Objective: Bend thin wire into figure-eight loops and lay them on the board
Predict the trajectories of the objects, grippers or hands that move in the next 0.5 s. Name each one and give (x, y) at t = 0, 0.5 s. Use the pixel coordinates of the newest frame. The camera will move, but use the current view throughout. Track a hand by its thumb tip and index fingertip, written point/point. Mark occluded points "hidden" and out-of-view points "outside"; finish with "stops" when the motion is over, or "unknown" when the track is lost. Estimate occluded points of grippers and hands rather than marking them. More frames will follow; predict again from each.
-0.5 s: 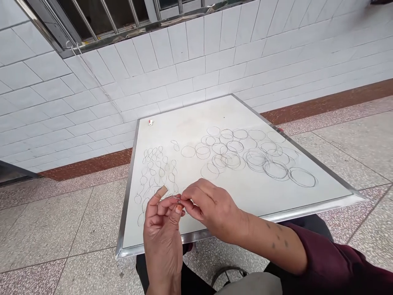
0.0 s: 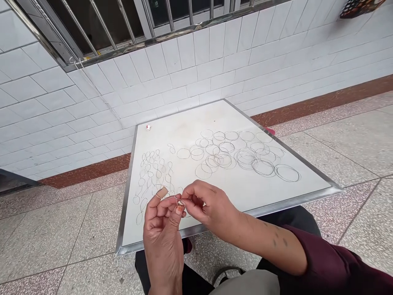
right hand: (185, 200)/(184, 203) (185, 208)/(183, 212)

